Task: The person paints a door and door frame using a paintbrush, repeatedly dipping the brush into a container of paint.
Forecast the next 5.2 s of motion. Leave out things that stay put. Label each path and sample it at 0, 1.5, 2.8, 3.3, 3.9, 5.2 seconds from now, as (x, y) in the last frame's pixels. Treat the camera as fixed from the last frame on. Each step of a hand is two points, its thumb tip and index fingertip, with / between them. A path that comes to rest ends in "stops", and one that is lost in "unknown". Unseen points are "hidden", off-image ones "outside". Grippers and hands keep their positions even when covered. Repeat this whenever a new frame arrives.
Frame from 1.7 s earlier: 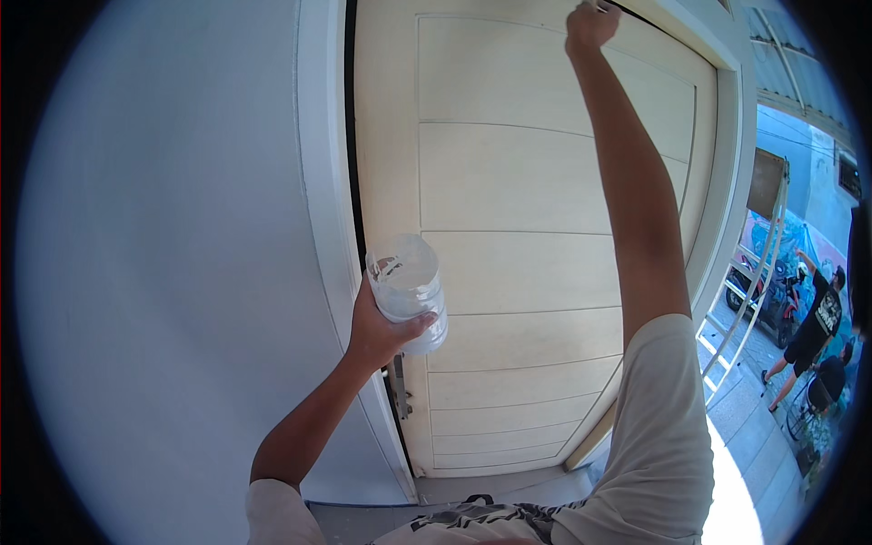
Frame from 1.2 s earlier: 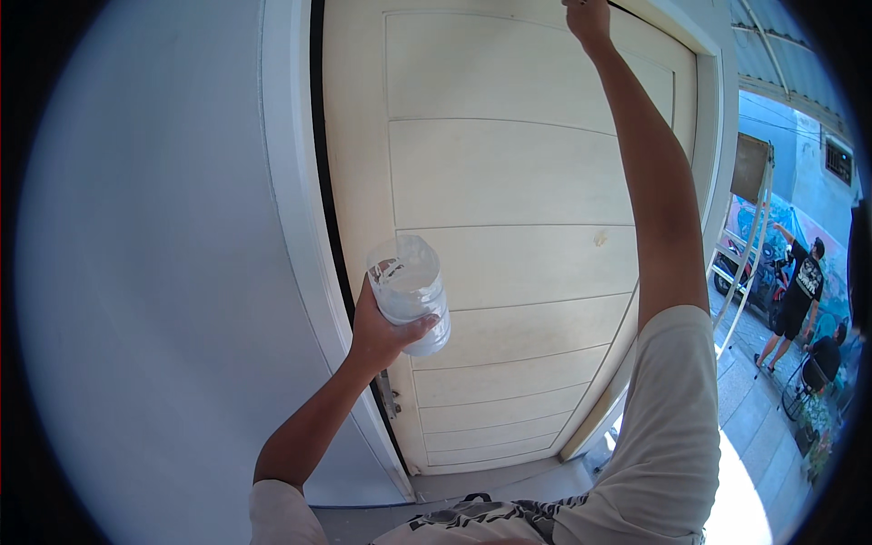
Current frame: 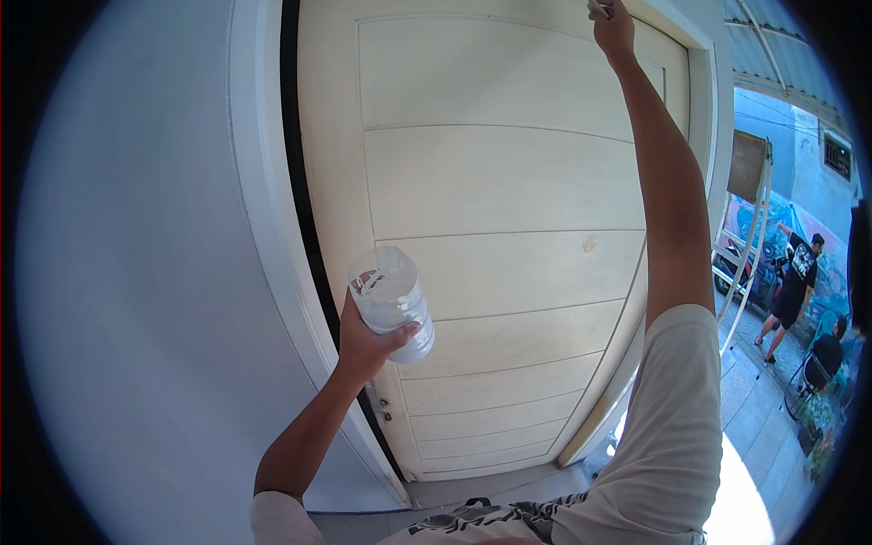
clear plastic paint container: hidden (472, 369) (684, 460) (684, 465) (687, 456) (695, 457)
wooden-handled paintbrush: (599, 8) (536, 162) (749, 432) (714, 454) (739, 436) (737, 445)
right hand: (581, 8)/(587, 5) (564, 186)/(558, 184) (756, 429)/(763, 411) (711, 463)/(721, 444) (747, 434)/(754, 416) (736, 455)/(741, 439)

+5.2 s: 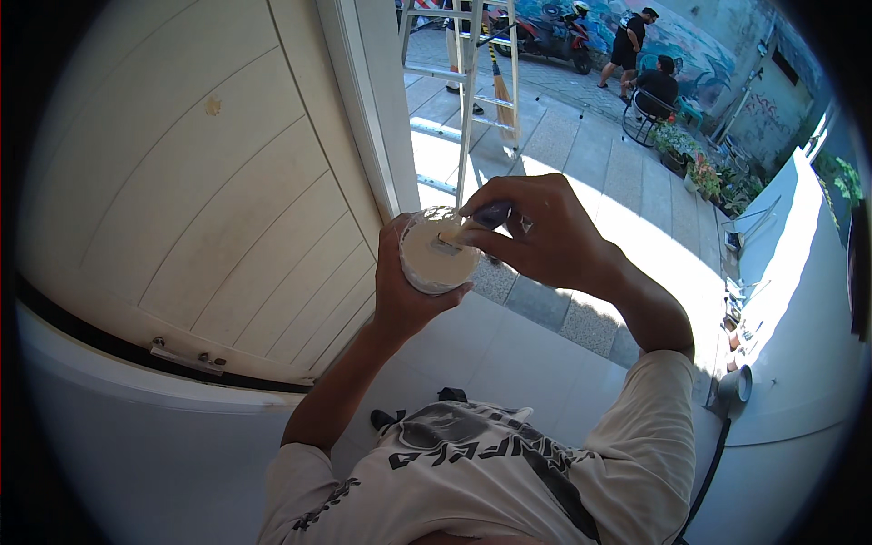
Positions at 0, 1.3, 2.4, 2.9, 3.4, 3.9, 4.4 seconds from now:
clear plastic paint container: (437, 251) (421, 253) (268, 279) (251, 273) (243, 238) (208, 234) (147, 184)
wooden-handled paintbrush: (463, 229) (440, 234) (267, 287) (236, 260) (282, 197) (224, 187) hidden
left hand: (467, 286)/(417, 218) (450, 290)/(396, 220) (300, 307)/(250, 255) (281, 296)/(228, 253) (275, 252)/(224, 227) (236, 236)/(196, 225) (164, 181)/(134, 176)
right hand: (466, 243)/(470, 216) (439, 244)/(444, 216) (283, 288)/(279, 268) (248, 252)/(250, 242) (299, 184)/(294, 182) (237, 171)/(237, 177) unknown

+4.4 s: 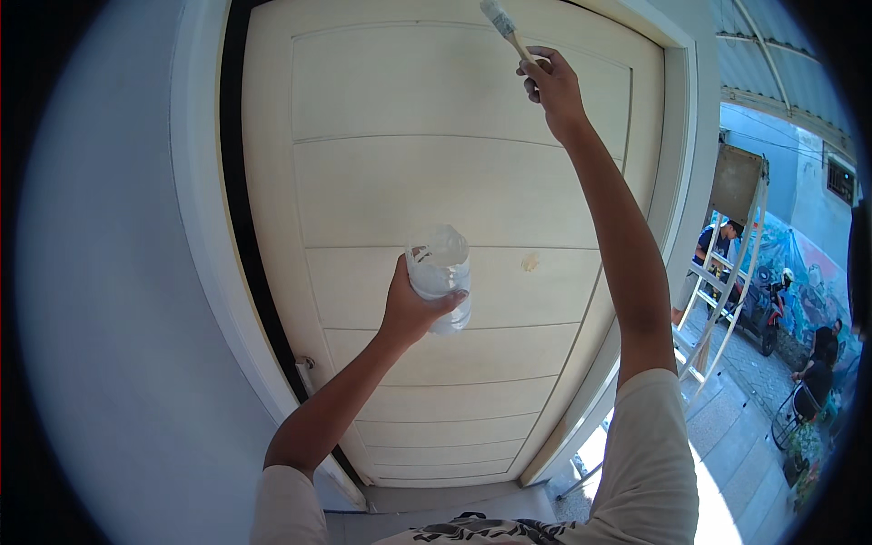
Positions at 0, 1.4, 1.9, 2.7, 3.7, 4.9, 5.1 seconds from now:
clear plastic paint container: (440, 278) (330, 299) (324, 299) (327, 297) (321, 297) stops
wooden-handled paintbrush: (518, 44) (569, 12) hidden hidden hidden (561, 9) (546, 8)
left hand: (462, 298)/(430, 255) (356, 315)/(327, 275) (349, 316)/(324, 275) (342, 316)/(316, 275) (333, 315)/(307, 275) (335, 317)/(310, 278) (329, 320)/(304, 281)
right hand: (520, 65)/(521, 55) (561, 21)/(573, 23) outside outside (500, 0)/outside (554, 13)/(566, 15) outside

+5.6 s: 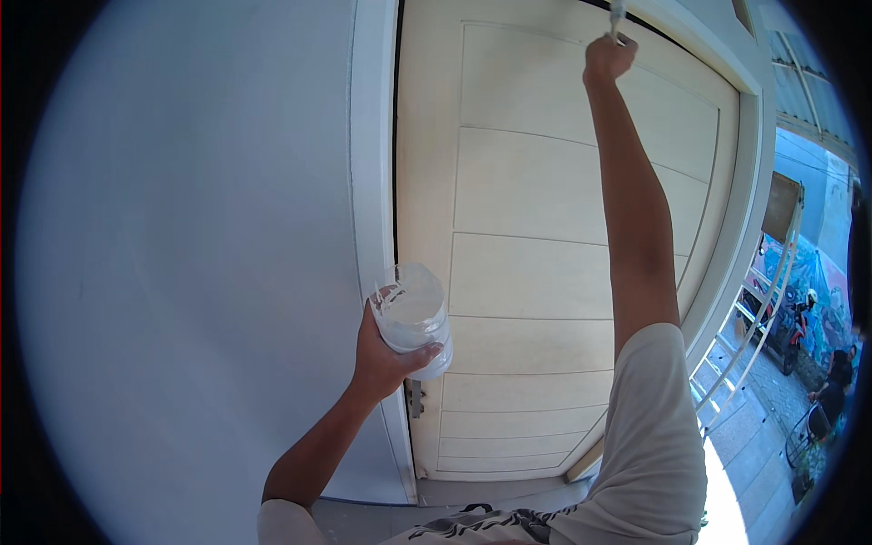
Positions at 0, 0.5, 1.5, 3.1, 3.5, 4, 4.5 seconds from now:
clear plastic paint container: (413, 319) (417, 318) (420, 324) (530, 405) (558, 423) (563, 435) (558, 434)
wooden-handled paintbrush: (616, 23) (454, 3) hidden (595, 291) (629, 379) (593, 422) (590, 421)
left hand: (442, 347)/(407, 292) (442, 348)/(404, 291) (443, 356)/(404, 296) (552, 440)/(517, 378) (573, 456)/(545, 395) (574, 464)/(552, 403) (572, 462)/(547, 403)
right hand: (609, 33)/(620, 34) outside outside (630, 290)/(624, 277) (656, 357)/(651, 343) (596, 426)/(598, 412) (593, 424)/(594, 408)

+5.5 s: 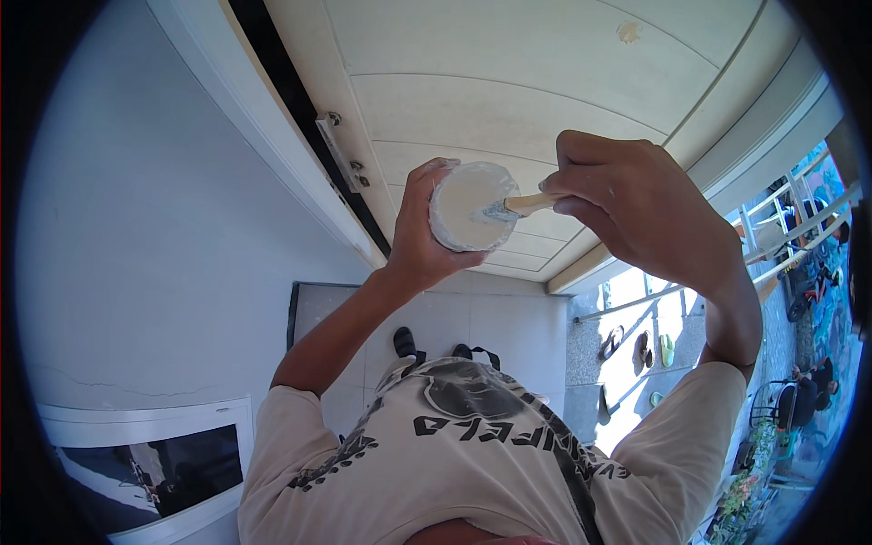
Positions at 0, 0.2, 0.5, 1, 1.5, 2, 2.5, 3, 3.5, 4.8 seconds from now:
clear plastic paint container: (473, 208) (471, 205) (457, 203) (402, 165) (344, 144) (316, 117) (292, 97) (286, 103) (299, 99) (295, 103)
wooden-handled paintbrush: (526, 204) (522, 200) (487, 191) (426, 142) (364, 120) (373, 89) outside hidden hidden hidden
left hand: (490, 248)/(452, 167) (488, 247)/(448, 167) (473, 244)/(435, 163) (427, 208)/(381, 131) (369, 187)/(331, 118) (336, 151)/(312, 96) (305, 121)/(293, 67) (305, 125)/(291, 70) stops
right hand: (565, 206)/(561, 190) (558, 203)/(557, 192) (530, 181)/(527, 173) (461, 135)/(462, 125) (396, 105)/(396, 101) (402, 87)/(402, 92) outside/(341, 12) unknown

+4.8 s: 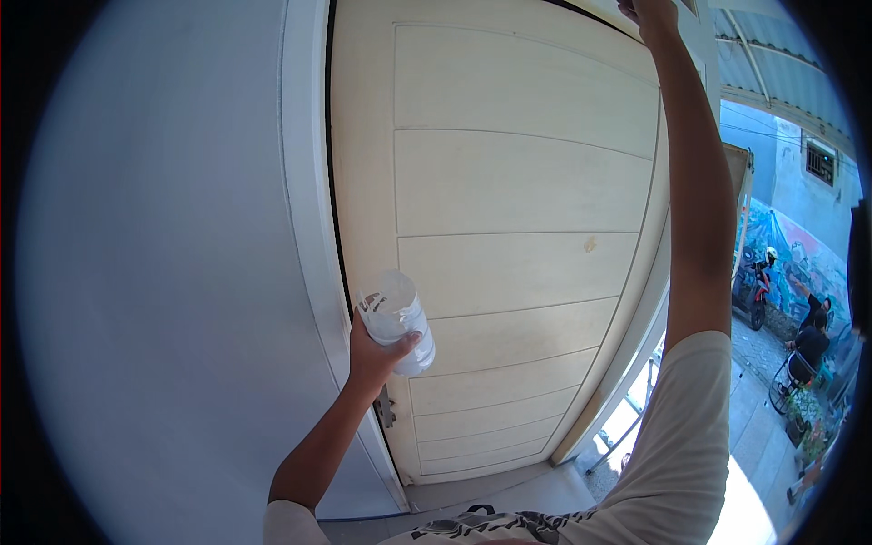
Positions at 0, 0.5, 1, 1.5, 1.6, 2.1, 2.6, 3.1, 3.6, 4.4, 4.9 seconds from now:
wooden-handled paintbrush: (627, 5) (625, 3) (623, 0) outside hidden hidden hidden (620, 24) hidden hidden (632, 28)
right hand: outside outside outside outside outside outside outside (607, 10)/(610, 12) outside outside (630, 27)/(628, 29)

